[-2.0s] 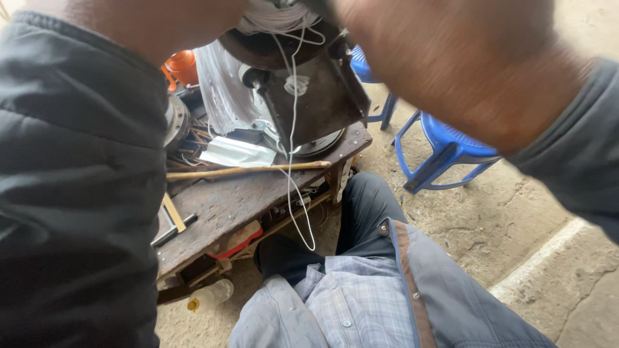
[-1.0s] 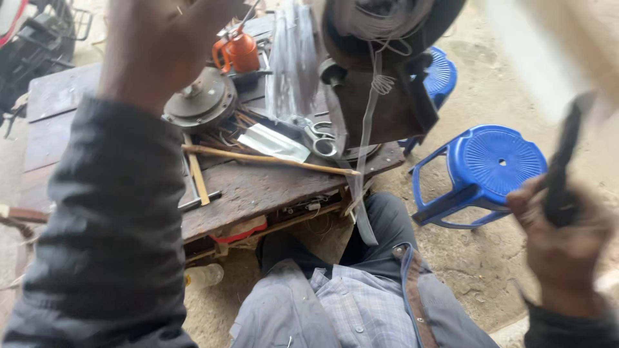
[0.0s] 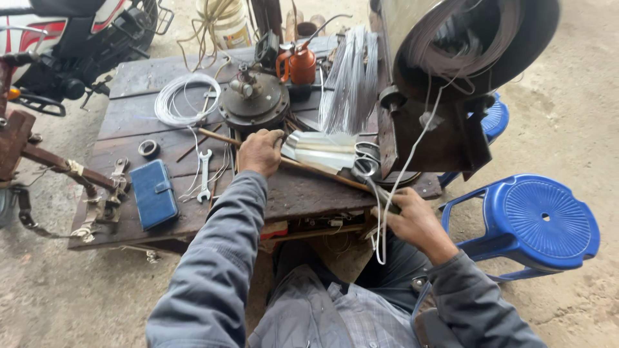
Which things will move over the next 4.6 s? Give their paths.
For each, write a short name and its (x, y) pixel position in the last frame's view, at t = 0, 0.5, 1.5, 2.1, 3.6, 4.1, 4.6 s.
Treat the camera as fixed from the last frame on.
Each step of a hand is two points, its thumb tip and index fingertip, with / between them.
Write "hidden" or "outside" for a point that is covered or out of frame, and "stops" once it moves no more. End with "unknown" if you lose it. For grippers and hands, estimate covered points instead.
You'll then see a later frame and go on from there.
dark-handled pliers: (378, 194) (370, 194) (336, 200) stops
creased insulation sheet with brown stain: (321, 158) (317, 159) (280, 172) stops
long round wooden stick: (293, 162) (290, 164) (246, 162) stops
thin brown wooden wedge: hidden hidden (253, 106) (371, 158) (423, 96) hidden hidden
left hand: (288, 130)/(290, 121) (279, 133)/(284, 128) (246, 83)/(245, 83) (318, 123)/(335, 113) (395, 158)/(406, 118) (398, 164)/(399, 135) (400, 165)/(404, 132)
right hand: (373, 210)/(380, 199) (373, 209)/(381, 199) (400, 214)/(403, 211) (388, 193)/(407, 173) (449, 115)/(431, 106) (458, 105)/(439, 91) (445, 116)/(427, 87)

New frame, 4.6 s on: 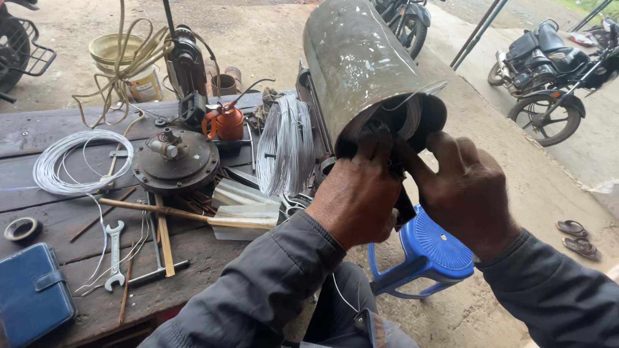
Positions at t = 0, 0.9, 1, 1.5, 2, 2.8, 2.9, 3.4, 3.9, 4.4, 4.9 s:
dark-handled pliers: (291, 246) (291, 246) (291, 246) (291, 246) (291, 246) (291, 246) (291, 246) (291, 246) (271, 244) (258, 294) hidden
long round wooden stick: (206, 219) (206, 219) (206, 219) (206, 219) (206, 219) (206, 219) (206, 219) (197, 248) (151, 306) stops
flat wooden strip: (164, 237) (164, 237) (164, 237) (164, 237) (164, 237) (164, 237) (164, 237) (164, 237) (136, 272) outside outside
left hand: (389, 212)/(387, 184) (390, 187)/(385, 171) (387, 189)/(382, 175) (376, 211)/(370, 196) (386, 165)/(389, 157) (382, 220)/(376, 203) (298, 200)/(283, 192) (196, 252)/(199, 220) (163, 273)/(129, 263) outside (353, 323)/(327, 294)
right hand: (420, 170)/(405, 148) (403, 175)/(398, 124) (402, 173)/(396, 121) (415, 177)/(411, 130) (398, 183)/(416, 173) (428, 228)/(435, 206) (416, 266)/(419, 261) (293, 295)/(295, 260) (257, 260)/(274, 246) outside outside

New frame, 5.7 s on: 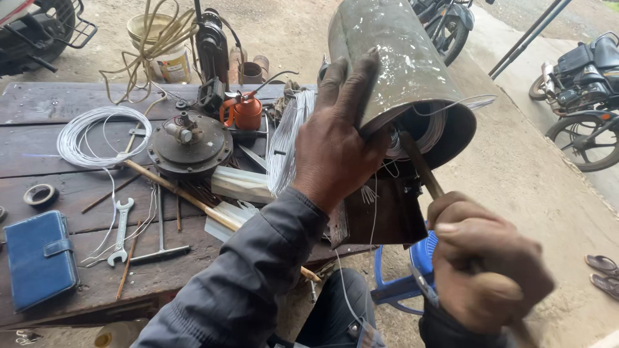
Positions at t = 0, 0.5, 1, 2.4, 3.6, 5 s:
flat wooden strip: (459, 237) (454, 213) (523, 283) (448, 215) (452, 200) (411, 223)
cylindrical motor housing with wire windings: (397, 79) (407, 87) (392, 81) (379, 86) (380, 87) (365, 100)
left hand: (386, 130)/(370, 55) (390, 141)/(378, 59) (388, 145)/(362, 66) (361, 153)/(335, 69) (363, 153)/(328, 77) (349, 160)/(303, 88)
right hand: (502, 278)/(453, 223) (497, 249)/(466, 216) (524, 292)/(542, 284) (392, 209)/(397, 186) (382, 195)/(374, 162) (355, 205)/(360, 172)

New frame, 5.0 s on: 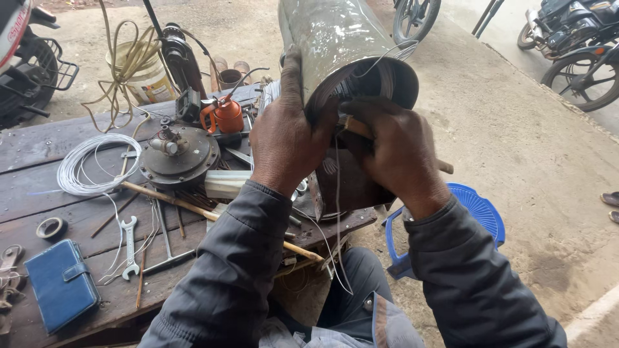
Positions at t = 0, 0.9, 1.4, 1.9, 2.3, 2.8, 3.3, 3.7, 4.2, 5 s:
flat wooden strip: (399, 146) (424, 178) (398, 175) (388, 174) (393, 161) (382, 164) (405, 186) (398, 200) (535, 285) (389, 136)
cylindrical motor housing with wire windings: (344, 60) (343, 65) (336, 68) (330, 72) (326, 70) (328, 70) (325, 75) (329, 73) (321, 82) (335, 117)
left hand: (335, 101)/(285, 47) (315, 128)/(259, 73) (319, 128)/(264, 67) (322, 125)/(270, 70) (323, 132)/(271, 73) (297, 158)/(267, 76) (306, 142)/(256, 73) (301, 121)/(266, 82) (303, 137)/(253, 98) (319, 95)/(343, 66)
right hand: (347, 137)/(345, 107) (376, 152)/(376, 121) (341, 174)/(339, 171) (379, 155)/(364, 130) (345, 149)/(341, 129) (322, 142)/(327, 138) (327, 162)/(332, 129) (348, 164)/(359, 148) (552, 283)/(482, 247) (364, 126)/(385, 108)

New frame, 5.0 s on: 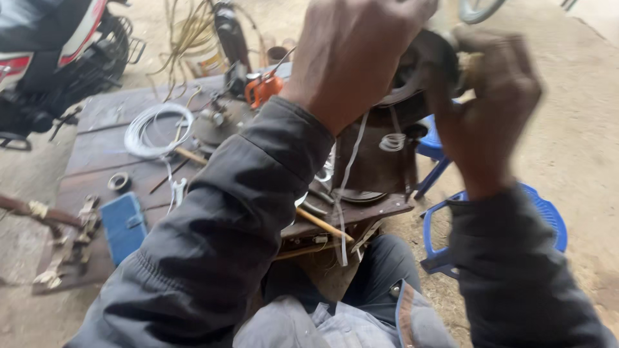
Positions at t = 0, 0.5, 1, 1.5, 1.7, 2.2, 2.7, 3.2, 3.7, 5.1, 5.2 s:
folded white insulation sheet: (267, 147) (267, 147) (260, 170) (199, 148) (133, 168) (100, 197) stops
flat wooden strip: (471, 72) (434, 225) (313, 226) (347, 240) (335, 234) (325, 219) (297, 285) stops
thin brown wooden wedge: hidden hidden hidden hidden hidden hidden hidden (242, 213) (310, 290) (304, 139) (304, 139)
cylindrical motor housing with wire windings: (411, 53) (315, 69) stops
left hand: (391, 38)/(423, 4) (201, 169)/(192, 170) (251, 161)/(244, 133) (190, 132)/(192, 126) (136, 154)/(123, 149) (262, 164)/(247, 163) (267, 171)/(247, 173) (241, 228)/(246, 231) (264, 288)/(257, 273) (281, 170)/(301, 142) (281, 170)/(303, 137)
right hand: (434, 77)/(462, 58) (470, 197)/(446, 207) (336, 239)/(326, 228) (369, 255)/(366, 241) (357, 250)/(350, 235) (339, 206)/(328, 190) (354, 234)/(344, 207) (336, 261)/(336, 251) (332, 309)/(335, 281) (316, 180)/(319, 164) (315, 179)/(315, 163)

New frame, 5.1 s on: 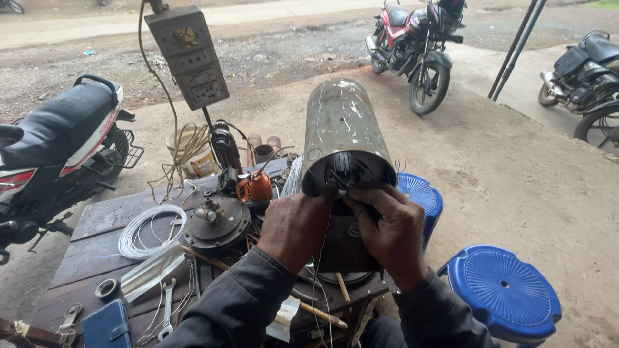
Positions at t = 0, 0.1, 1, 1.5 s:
left hand: (323, 205)/(333, 187) (323, 205)/(334, 184) (325, 211)/(296, 160) (328, 205)/(299, 157)
right hand: (351, 201)/(352, 190) (349, 202)/(349, 192) (346, 225)/(345, 188) (334, 228)/(340, 202)

